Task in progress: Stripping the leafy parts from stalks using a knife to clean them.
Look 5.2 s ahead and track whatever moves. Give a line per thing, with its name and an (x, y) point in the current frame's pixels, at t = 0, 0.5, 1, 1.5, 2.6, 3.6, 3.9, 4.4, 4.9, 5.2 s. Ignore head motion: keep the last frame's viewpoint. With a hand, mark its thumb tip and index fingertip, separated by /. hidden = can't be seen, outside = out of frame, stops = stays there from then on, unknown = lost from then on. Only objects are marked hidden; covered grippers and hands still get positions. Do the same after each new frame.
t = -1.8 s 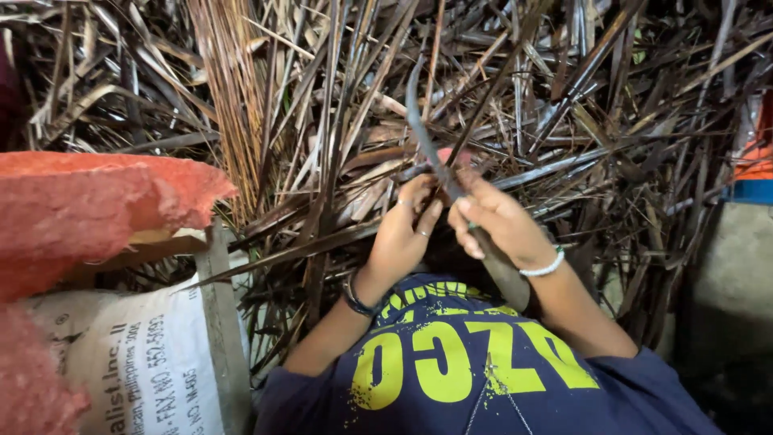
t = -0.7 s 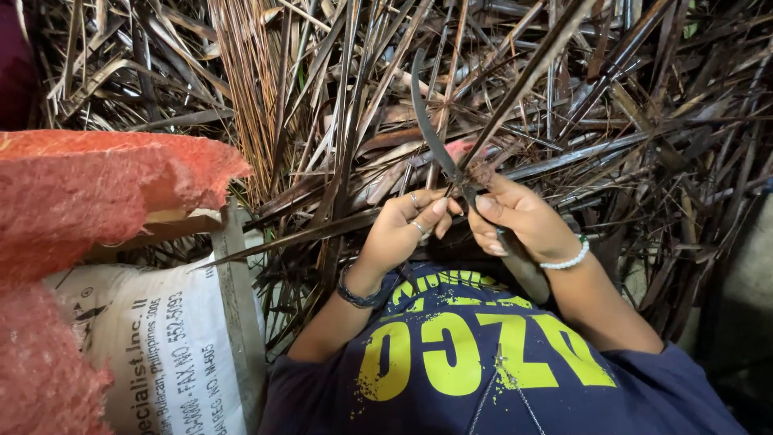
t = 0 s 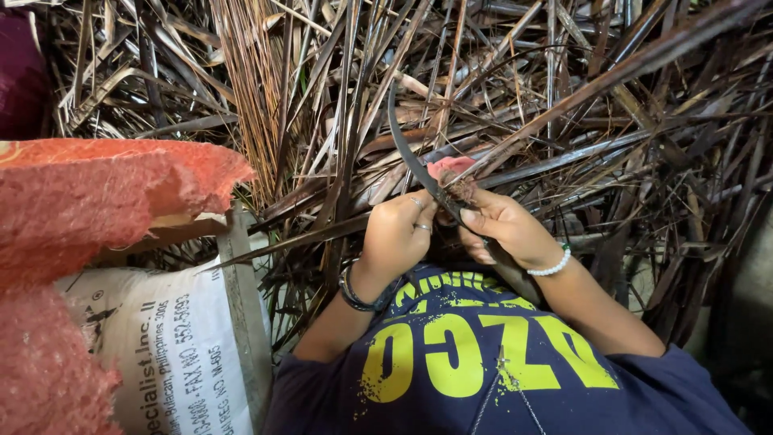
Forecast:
curved knife with wooden handle: (447, 202) (445, 209) (442, 202) (458, 174) (516, 110) outside (739, 111) (522, 126) (692, 76) (726, 91)
long brown palm leaf stalk: (592, 91) (554, 88) (532, 87) (578, 89) outside (239, 126) outside (479, 14) (611, 79) (606, 88)
left hand: (430, 203)/(431, 216) (440, 211)/(435, 231) (426, 205)/(428, 213) (417, 205)/(427, 193) (449, 191)/(441, 161) (262, 188)/(243, 161) (349, 85)/(349, 57) (396, 133)/(402, 116) (410, 158)/(414, 150) (369, 172)/(398, 162)
right hand: (464, 213)/(442, 191) (471, 225)/(446, 202) (458, 213)/(436, 194) (466, 182)/(460, 188) (518, 120)/(514, 119) outside (737, 118)/(745, 98) (526, 160)/(530, 84) (732, 56)/(733, 46) outside/(748, 93)

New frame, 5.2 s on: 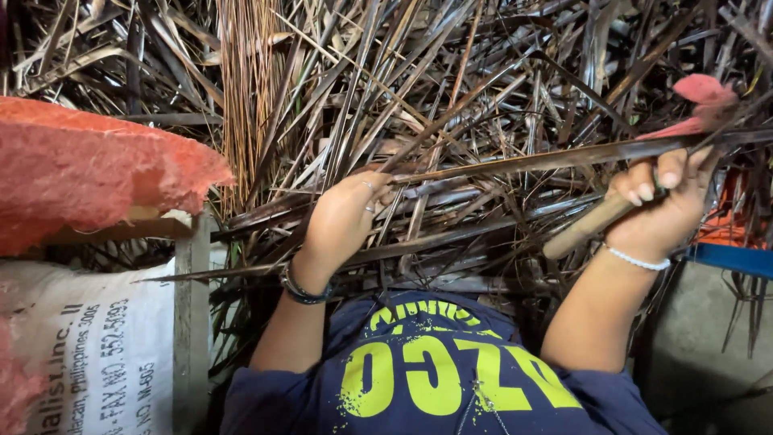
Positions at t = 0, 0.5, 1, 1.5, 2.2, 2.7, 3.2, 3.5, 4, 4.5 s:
curved knife with wooden handle: (664, 175) (446, 197) (442, 215) (442, 224) (449, 214) (444, 205) (437, 206) (514, 166) (548, 157) (530, 168)
long brown palm leaf stalk: (580, 156) (603, 147) (599, 132) (584, 123) (575, 118) (594, 169) (587, 134) (567, 143) (569, 141) (534, 163)
left hand: (362, 195)/(391, 190) (438, 203)/(440, 204) (443, 210)/(432, 238) (438, 217)/(440, 234) (433, 217)/(438, 217) (422, 213)/(431, 205) (419, 217)/(435, 206) (395, 220)/(409, 211) (340, 236)/(344, 229) (389, 218)/(399, 214)
right hand: (708, 155)/(680, 180) (460, 217)/(447, 205) (457, 230)/(438, 207) (461, 240)/(441, 218) (463, 230)/(445, 203) (452, 218)/(437, 206) (446, 218)/(440, 221) (515, 185)/(508, 193) (547, 172)/(538, 161) (532, 184)/(528, 158)

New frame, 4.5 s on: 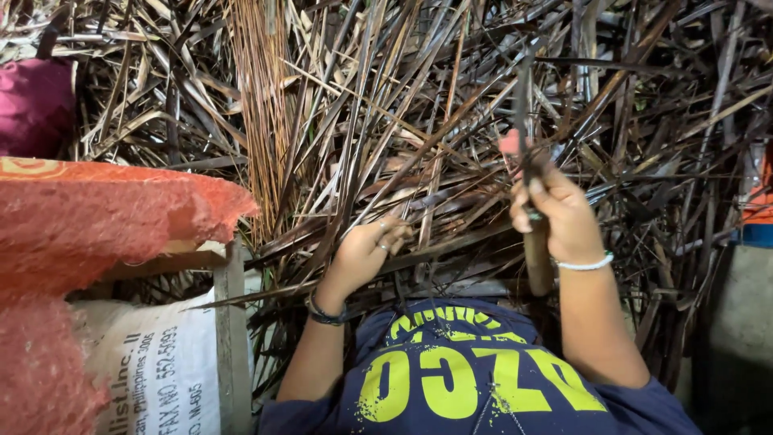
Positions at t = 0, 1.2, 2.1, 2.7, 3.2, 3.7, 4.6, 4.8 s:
curved knife with wooden handle: (528, 169) hidden (454, 214) (464, 209) (445, 225) (503, 200) (494, 201) (456, 236)
long brown palm leaf stalk: (531, 163) (517, 245) (487, 197) (481, 195) (480, 197) (486, 189) (492, 204) (470, 199)
left hand: (397, 233)/(408, 227) (250, 256)/(245, 246) (439, 218)/(449, 217) (434, 225)/(441, 217) (426, 228)/(436, 221) (424, 234)/(432, 221) (410, 243)/(419, 241) (412, 245)/(423, 245)

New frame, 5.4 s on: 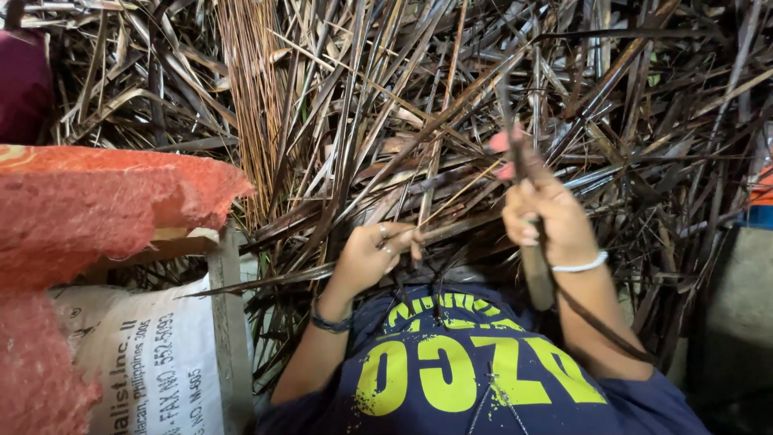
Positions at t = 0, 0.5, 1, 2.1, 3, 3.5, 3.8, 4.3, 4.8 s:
curved knife with wooden handle: (522, 179) (519, 182) (534, 176) (538, 163) (486, 196) (503, 191) (516, 184) (588, 152) (486, 194)
long brown palm leaf stalk: (495, 166) (498, 179) (493, 180) (501, 170) (492, 197) (496, 192) (502, 187) (538, 162) (486, 199)
left hand: (414, 233)/(423, 226) (390, 246)/(398, 239) (358, 255)/(369, 262) (368, 259)/(375, 251) (408, 235)/(420, 235) (392, 246)/(407, 249) (375, 256)/(387, 260) (343, 271)/(355, 277) (370, 262)/(379, 259)
right hand: (513, 190)/(505, 144) (524, 184)/(508, 145) (533, 180)/(515, 147) (538, 163)/(519, 124) (493, 210)/(474, 171) (511, 199)/(493, 169) (521, 191)/(504, 159) (582, 163)/(586, 113) (497, 205)/(479, 171)

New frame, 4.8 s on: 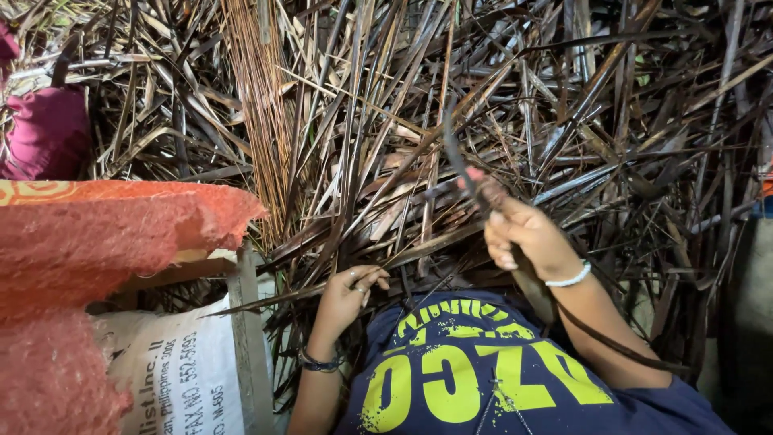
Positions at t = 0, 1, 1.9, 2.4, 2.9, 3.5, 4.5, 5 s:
curved knife with wooden handle: (481, 203) (516, 192) outside (501, 221) (501, 221) (504, 218) (491, 223) (663, 173)
long brown palm leaf stalk: (483, 208) (503, 197) (585, 210) (477, 206) (464, 210) (474, 217) (479, 234) (450, 202)
left hand: (377, 276)/(386, 273) (378, 270)/(383, 262) (259, 265)/(260, 261) (412, 209)/(411, 207) (454, 232)/(455, 225) (478, 241)/(470, 216) (448, 260)/(448, 282) (282, 227)/(301, 232)
right hand: (492, 213)/(472, 181) (506, 195)/(486, 159) outside (519, 232)/(501, 209) (517, 238)/(489, 214) (514, 227)/(498, 194) (499, 235)/(480, 226) (676, 163)/(675, 167)

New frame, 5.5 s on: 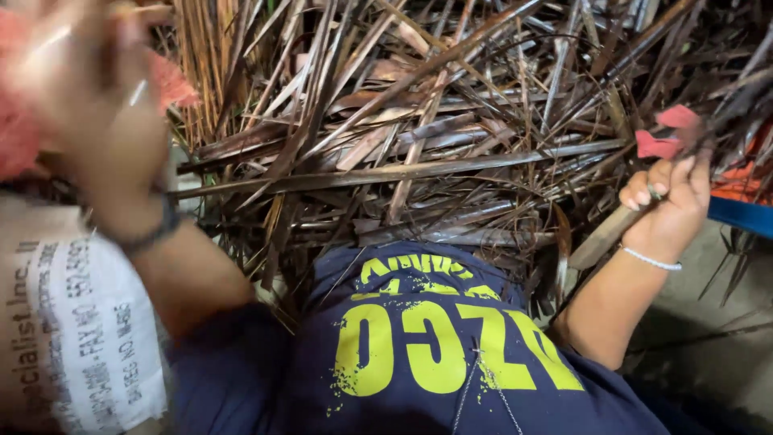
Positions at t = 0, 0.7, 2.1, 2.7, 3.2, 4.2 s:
curved knife with wooden handle: (676, 163) (671, 186) (662, 195) (761, 276) (699, 212) (471, 178)
long brown palm leaf stalk: hidden hidden (486, 133) outside (460, 78) (515, 58)
left hand: (123, 10)/(144, 11) (221, 76)/(227, 38) (445, 179)/(450, 171) (323, 54)/(331, 56) (349, 70)/(338, 59) (446, 157)/(452, 162)
right hand: (685, 157)/(710, 133) (641, 183)/(695, 144) (643, 207)/(659, 194) (737, 280)/(757, 276) (673, 215)/(712, 196) (478, 189)/(469, 148)

